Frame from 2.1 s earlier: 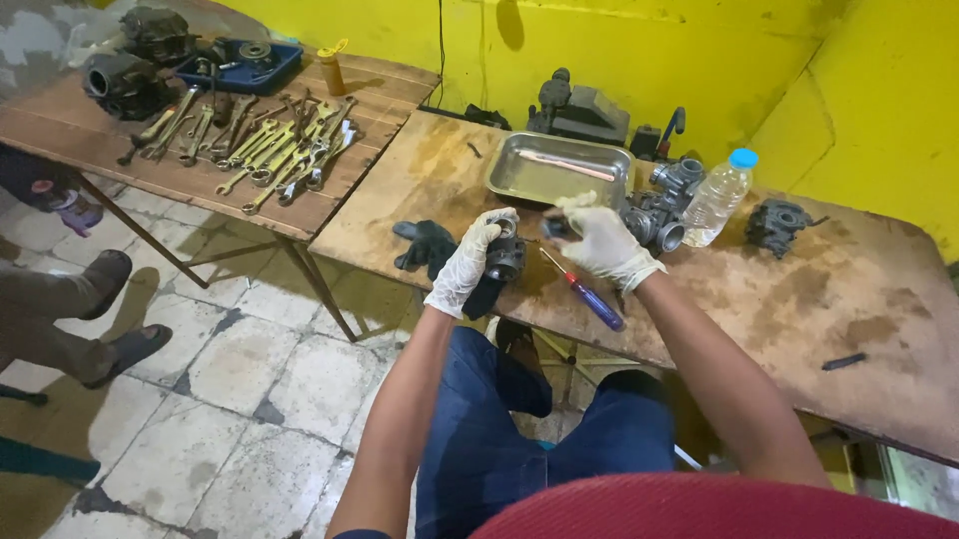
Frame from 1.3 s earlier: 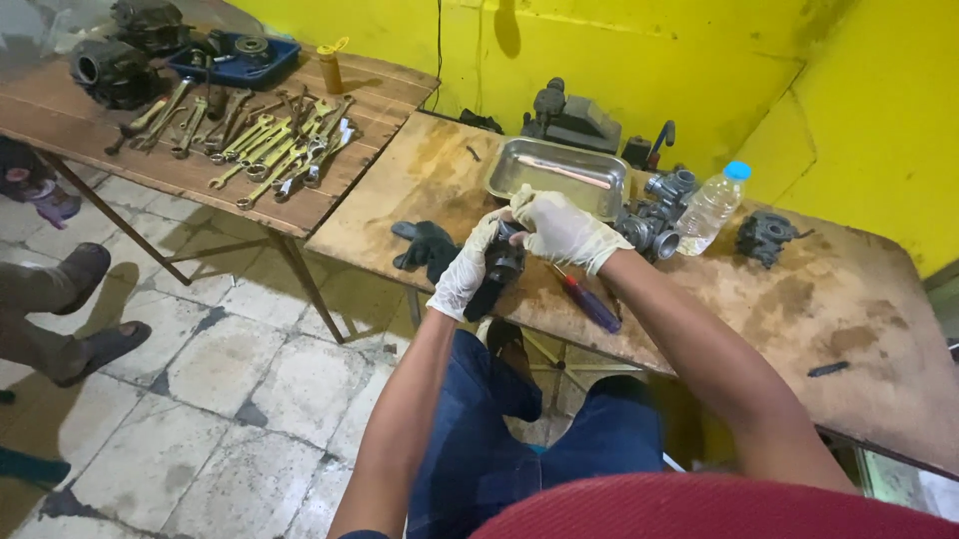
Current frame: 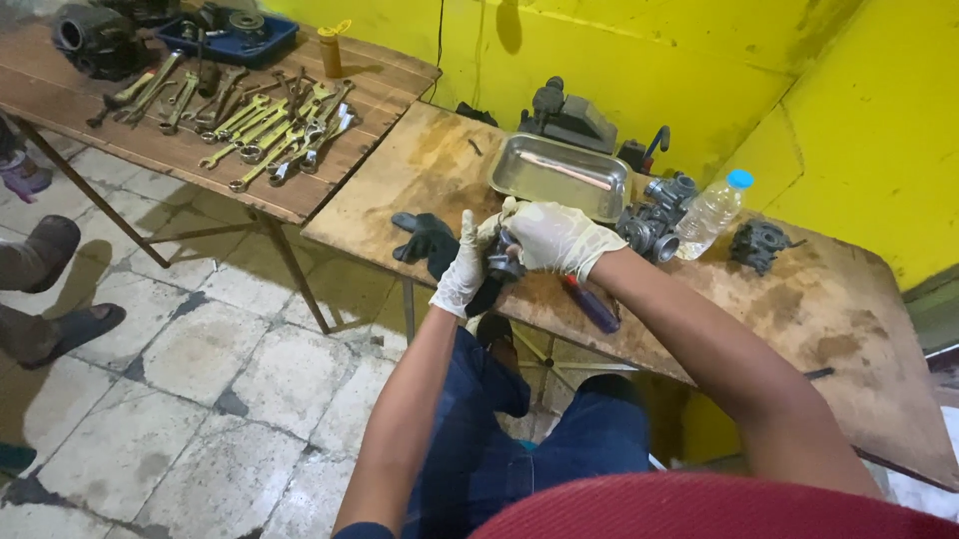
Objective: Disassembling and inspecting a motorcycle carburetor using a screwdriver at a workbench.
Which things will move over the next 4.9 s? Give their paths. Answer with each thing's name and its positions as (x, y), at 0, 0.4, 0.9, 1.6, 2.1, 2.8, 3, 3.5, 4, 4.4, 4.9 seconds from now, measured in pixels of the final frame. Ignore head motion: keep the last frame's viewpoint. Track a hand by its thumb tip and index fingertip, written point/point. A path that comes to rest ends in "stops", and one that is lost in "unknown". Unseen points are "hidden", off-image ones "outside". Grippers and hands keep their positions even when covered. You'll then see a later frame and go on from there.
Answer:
silver carburetor: (502, 259) (507, 259) (540, 247) (578, 280) (585, 316) (586, 339) (569, 324) (583, 328) (585, 328) (561, 321) (550, 323)
left hand: (475, 211)/(520, 215) (514, 190)/(526, 215) (462, 210)/(518, 199) (520, 220)/(589, 223) (568, 271)/(592, 271) (591, 363)/(620, 312) (560, 321)/(547, 228) (592, 338)/(589, 284) (594, 367)/(589, 292) (572, 346)/(565, 285) (554, 310)/(560, 281)
right hand: (505, 249)/(513, 232) (504, 244)/(512, 226) (576, 206)/(578, 216) (619, 251)/(615, 262) (630, 296)/(616, 302) (604, 286)/(592, 311) (635, 287)/(606, 307) (640, 302)/(603, 309) (615, 302)/(593, 301) (586, 331)/(581, 296) (585, 327)/(579, 295)

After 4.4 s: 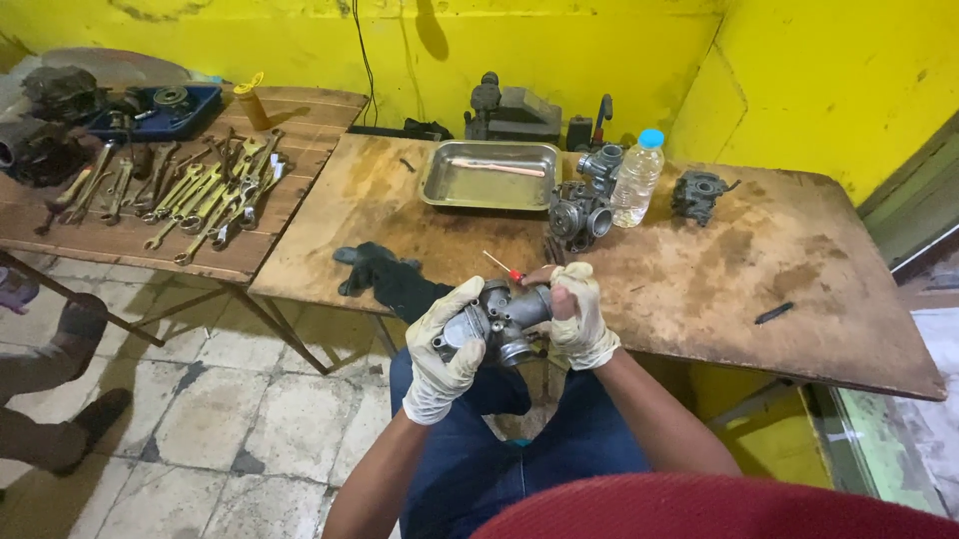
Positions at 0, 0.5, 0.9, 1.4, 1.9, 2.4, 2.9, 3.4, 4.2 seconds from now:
silver carburetor: (493, 320) (488, 324) (485, 322) (498, 314) (479, 307) (478, 313) (479, 312) (477, 318) (506, 328)
left hand: (485, 347)/(476, 287) (462, 316)/(473, 284) (456, 306)/(471, 283) (518, 331)/(495, 277) (457, 305)/(456, 270) (454, 304)/(462, 271) (458, 297)/(462, 271) (458, 307)/(459, 282) (498, 283)/(508, 287)
right hand: (530, 323)/(521, 289) (537, 317)/(525, 287) (538, 293)/(535, 302) (528, 253)/(531, 280) (525, 287)/(507, 272) (527, 288)/(530, 305) (517, 272)/(524, 296) (508, 276)/(517, 288) (530, 340)/(539, 341)

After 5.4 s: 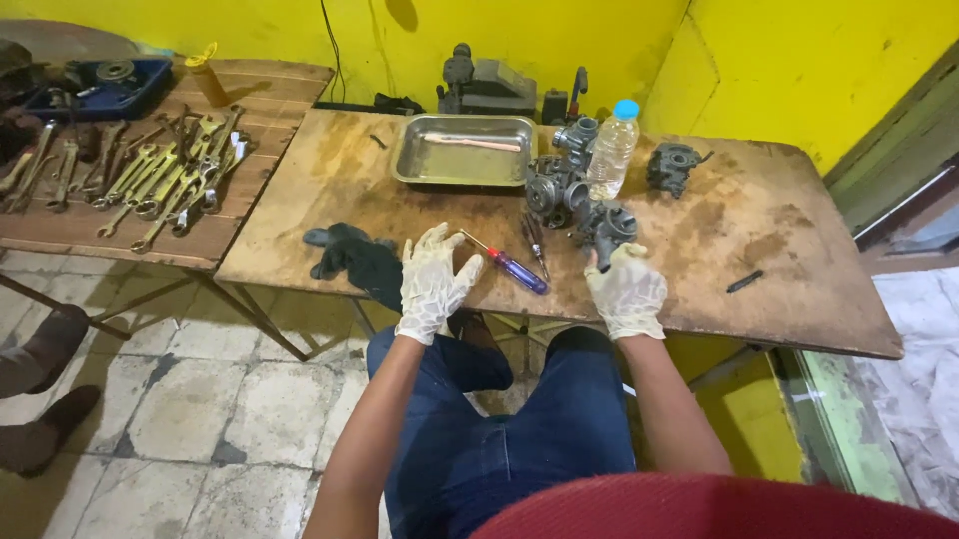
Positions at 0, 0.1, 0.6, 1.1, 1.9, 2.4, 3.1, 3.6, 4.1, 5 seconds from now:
dark grey carburetor: (673, 168) (673, 168) (673, 168) (673, 168) (673, 168) (669, 169) (671, 177) (684, 195) (636, 191) (460, 237)
right hand: (589, 255)/(641, 249) (591, 255)/(636, 250) (574, 268)/(618, 264) (576, 272)/(622, 269) (575, 266)/(640, 249) (643, 187)/(685, 170) (670, 189)/(689, 184) (705, 197)/(709, 196) (673, 194)/(661, 182) (511, 225)/(505, 232)

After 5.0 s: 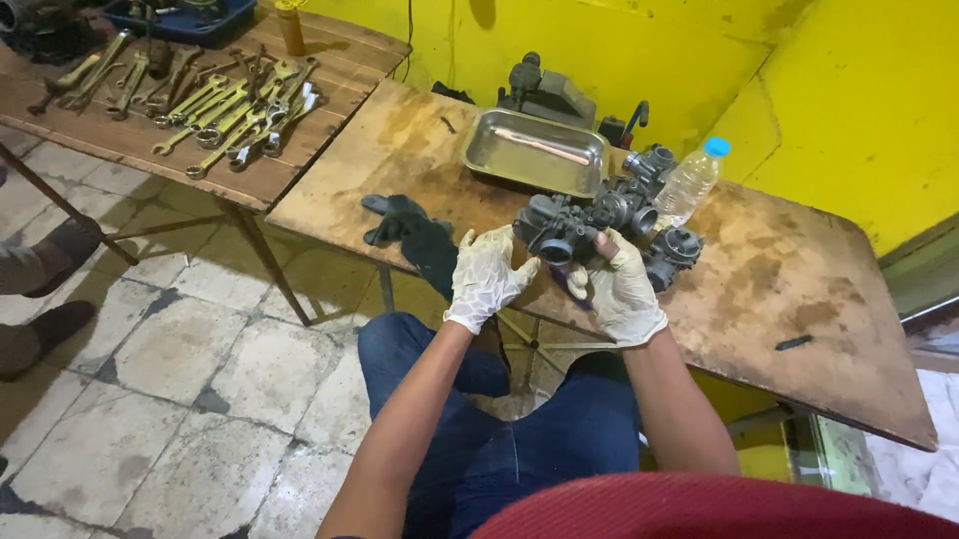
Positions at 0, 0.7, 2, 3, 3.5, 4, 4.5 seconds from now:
dark grey carburetor: (556, 229) (557, 233) (550, 224) (504, 241) (510, 245) stops
blue and red screwdriver: (565, 280) (565, 280) (565, 280) hidden hidden (565, 272) (587, 270)
left hand: (541, 262)/(516, 238) (541, 262)/(514, 239) (520, 249)/(499, 206) (468, 234)/(462, 197) (481, 225)/(485, 202) (482, 221)/(491, 204) (511, 230)/(485, 204)
right hand: (596, 230)/(587, 236) (566, 252)/(578, 206) (563, 244)/(574, 205) (510, 255)/(517, 235) (525, 251)/(528, 237) (562, 286)/(575, 263) (582, 287)/(594, 293)

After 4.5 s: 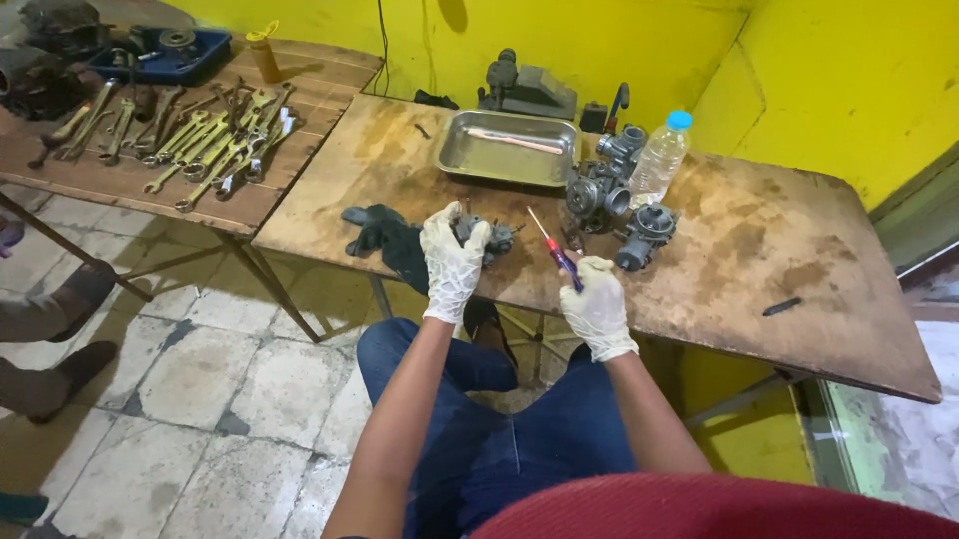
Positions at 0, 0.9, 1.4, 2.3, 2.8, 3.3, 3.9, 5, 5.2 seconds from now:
dark grey carburetor: (485, 238) (480, 229) (483, 207) (487, 201) stops
blue and red screwdriver: (562, 259) (583, 243) (563, 195) (541, 178) (540, 112) (529, 123) (519, 129) (507, 118) (526, 134)
left hand: (484, 228)/(458, 205) (496, 259)/(471, 223) (501, 223)/(459, 181) (478, 222)/(509, 191) stops
right hand: (563, 276)/(576, 281) (578, 239)/(591, 227) (546, 183)/(566, 167) (542, 154)/(533, 151) (567, 83)/(545, 114) (550, 101)/(531, 130) (545, 109)/(523, 133) (520, 108)/(507, 131) (525, 138)/(559, 116)

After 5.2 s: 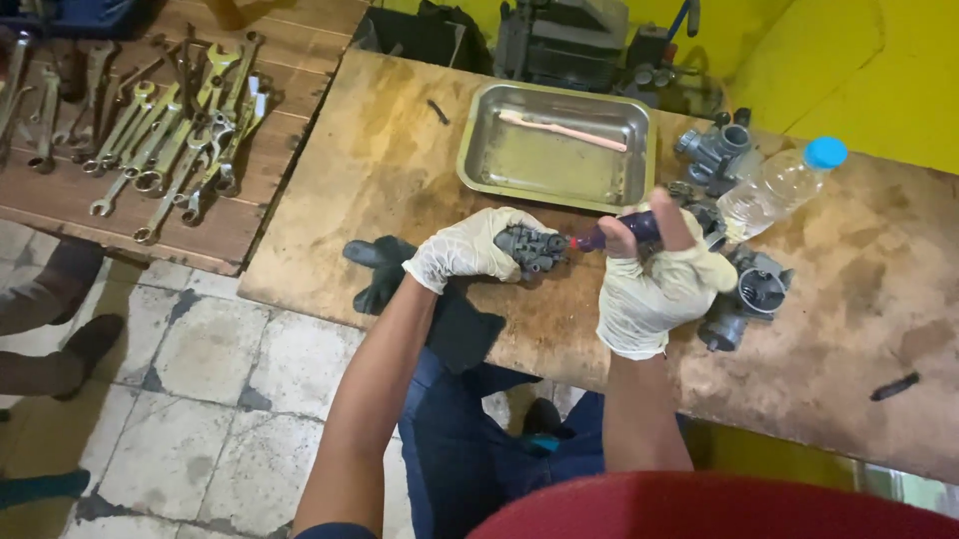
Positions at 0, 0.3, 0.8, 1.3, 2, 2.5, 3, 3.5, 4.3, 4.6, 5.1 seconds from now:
blue and red screwdriver: (611, 235) (599, 241) (596, 235) (597, 228) (595, 225) (602, 223) (602, 233) (606, 232) (614, 234) (618, 240) (689, 272)
right hand: (601, 214)/(660, 193) (600, 223)/(610, 203) (577, 225)/(599, 195) (576, 227)/(610, 190) (607, 217)/(602, 183) (603, 221)/(623, 173) (601, 224)/(627, 199) (603, 214)/(614, 180) (636, 233)/(629, 184) (646, 243)/(637, 188) (639, 245)/(669, 222)

